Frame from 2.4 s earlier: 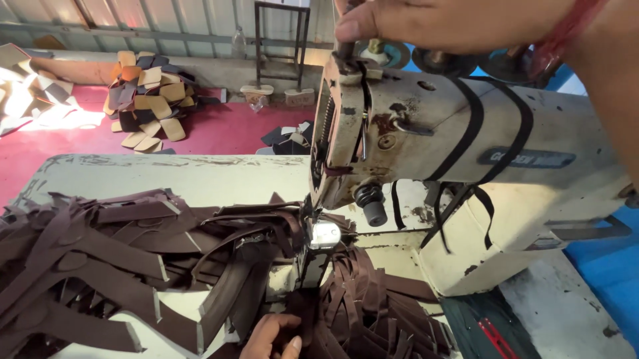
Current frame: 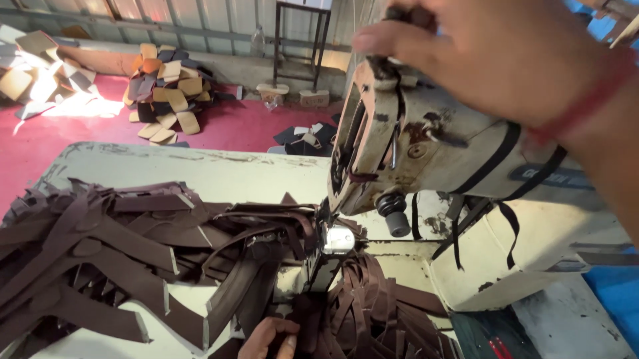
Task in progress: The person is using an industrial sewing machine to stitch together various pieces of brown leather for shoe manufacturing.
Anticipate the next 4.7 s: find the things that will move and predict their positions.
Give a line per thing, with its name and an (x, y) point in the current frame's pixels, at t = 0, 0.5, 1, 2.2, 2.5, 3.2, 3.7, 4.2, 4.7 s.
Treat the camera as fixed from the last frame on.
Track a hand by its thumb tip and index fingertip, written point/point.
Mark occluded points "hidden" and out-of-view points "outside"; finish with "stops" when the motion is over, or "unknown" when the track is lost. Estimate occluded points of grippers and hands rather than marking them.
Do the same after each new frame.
brown leather sandal strap: (310, 324) (322, 347) (325, 331) (315, 280) (313, 265) (310, 244) (301, 245) stops
left hand: (291, 342)/(294, 332) (312, 358)/(304, 351) (325, 305)/(322, 322) (303, 289)/(307, 268) (299, 262)/(306, 249) (299, 237)/(317, 224) (297, 246)/(296, 236) (298, 253)/(274, 241) (292, 247)/(288, 250)
right hand: (371, 37)/(409, 47) outside/(355, 348) outside/(352, 352) (339, 331)/(345, 290) (329, 311)/(340, 272) (333, 273)/(334, 241) (308, 325)/(312, 282) (349, 307)/(337, 271) (356, 286)/(337, 259)

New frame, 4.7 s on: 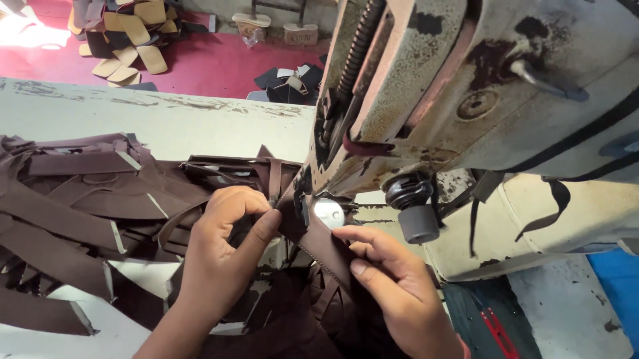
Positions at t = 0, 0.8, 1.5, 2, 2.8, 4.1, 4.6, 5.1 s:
brown leather sandal strap: (293, 219) (289, 216) (292, 216) (290, 189) (263, 170) stops
brown leather sandal strap: hidden hidden hidden hidden (312, 338) (310, 305) (306, 264) (300, 238)
left hand: (276, 221)/(270, 225) (296, 257)/(294, 273) (310, 263)/(304, 273) (308, 305)/(304, 262) (294, 271)/(284, 243) (299, 288)/(299, 286) (293, 266)/(294, 255) (285, 224)/(293, 212)
right hand: (357, 271)/(334, 237) (368, 195)/(364, 190) (328, 267)/(311, 226) (327, 265)/(309, 227) (333, 351)/(339, 338) (323, 350)/(333, 303) (327, 321)/(333, 268) (313, 281)/(322, 236)

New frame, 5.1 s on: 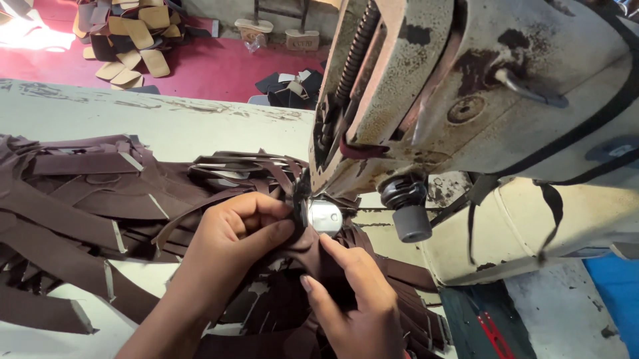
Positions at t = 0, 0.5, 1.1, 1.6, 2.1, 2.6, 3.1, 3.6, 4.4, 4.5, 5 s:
brown leather sandal strap: (299, 242) (288, 223) (284, 223) (281, 220) (279, 224) (273, 223) (269, 196) (255, 180) stops
brown leather sandal strap: hidden hidden hidden hidden hidden hidden hidden (317, 345) (298, 322) (299, 314) (302, 305)
left hand: (284, 228)/(292, 217) (280, 217)/(299, 198) (286, 235)/(279, 214) (266, 224)/(261, 239) (287, 257)/(285, 276) (297, 264)/(295, 274) (301, 331)/(296, 280) (283, 303)/(279, 259) (295, 254)/(301, 272) (296, 245)/(299, 268) (290, 291)/(291, 281)
right hand: (310, 285)/(320, 240) (312, 250)/(316, 213) (327, 294)/(317, 249) (350, 253)/(323, 225) (346, 206)/(334, 188) (311, 279)/(301, 234) (313, 278)/(301, 238) (323, 354)/outside (340, 342)/(324, 320) (340, 334)/(325, 312) (325, 343)/(330, 304)

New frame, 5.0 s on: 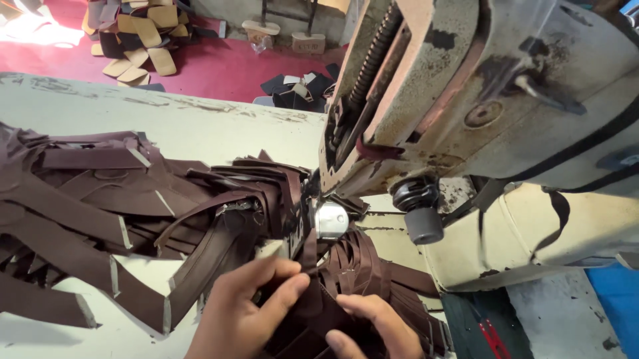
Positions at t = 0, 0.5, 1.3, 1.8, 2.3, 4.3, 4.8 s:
brown leather sandal strap: (310, 301) (313, 270) (309, 226) (304, 214) (300, 214) (299, 209) (307, 224)
left hand: (299, 286)/(300, 277) (299, 283)/(301, 260) (297, 217)/(305, 196) (290, 213)/(306, 195) (294, 225)/(293, 201) (284, 222)/(265, 186) (310, 279)/(287, 199)
right hand: (333, 339)/(338, 301) (337, 321)/(343, 274) (320, 271)/(334, 231) (332, 248)/(336, 210) (306, 320)/(312, 272) unknown

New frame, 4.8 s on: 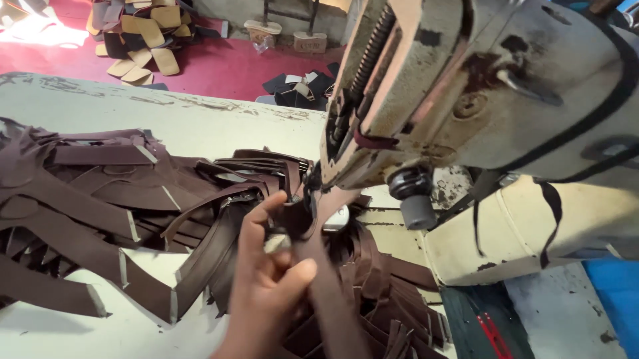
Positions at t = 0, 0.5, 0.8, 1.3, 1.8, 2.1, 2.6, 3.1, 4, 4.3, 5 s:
red thread snips: (491, 334) (491, 334) (481, 332) outside (319, 309) (326, 301) (330, 300) (300, 283) (358, 214) (398, 256) (368, 315)
brown leather sandal strap: (301, 224) (289, 275) (296, 283) (299, 288) (284, 291) (279, 296) (277, 300) (272, 294) (283, 285) (283, 298) (283, 298)
left hand: (303, 276)/(282, 200) (262, 327)/(284, 237) (269, 332)/(281, 236) (273, 329)/(283, 250) (268, 327)/(276, 248) (261, 332)/(274, 257) (258, 340)/(272, 265) (255, 334)/(266, 260) (272, 262)/(277, 227) (291, 203)/(297, 174) (306, 192)/(295, 182)

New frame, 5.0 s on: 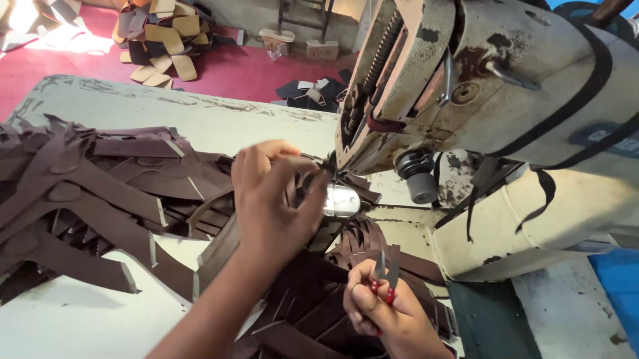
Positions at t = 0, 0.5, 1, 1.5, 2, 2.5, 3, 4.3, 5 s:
red thread snips: (383, 286) (410, 263) (366, 209) (355, 208) (398, 260) (534, 315) hidden (499, 303) (499, 303)
brown leather sandal strap: (305, 265) (305, 265) (305, 265) (305, 265) (305, 265) (301, 263) (304, 255) (324, 225) (317, 226)
left hand: (325, 177)/(315, 167) (322, 194)/(316, 188) (323, 197)/(318, 190) (321, 203)/(316, 198) (304, 189)/(297, 167) (287, 258)/(276, 226) (289, 261)/(301, 225) (310, 224)/(320, 206) (310, 226)/(315, 206)
right hand: (353, 290)/(351, 292) (382, 246)/(367, 239) (337, 200)/(340, 182) (330, 195)/(331, 190) (381, 245)/(376, 250) (513, 301)/(518, 297) (455, 289)/(466, 270) (343, 215)/(340, 215) (355, 224)/(354, 227)

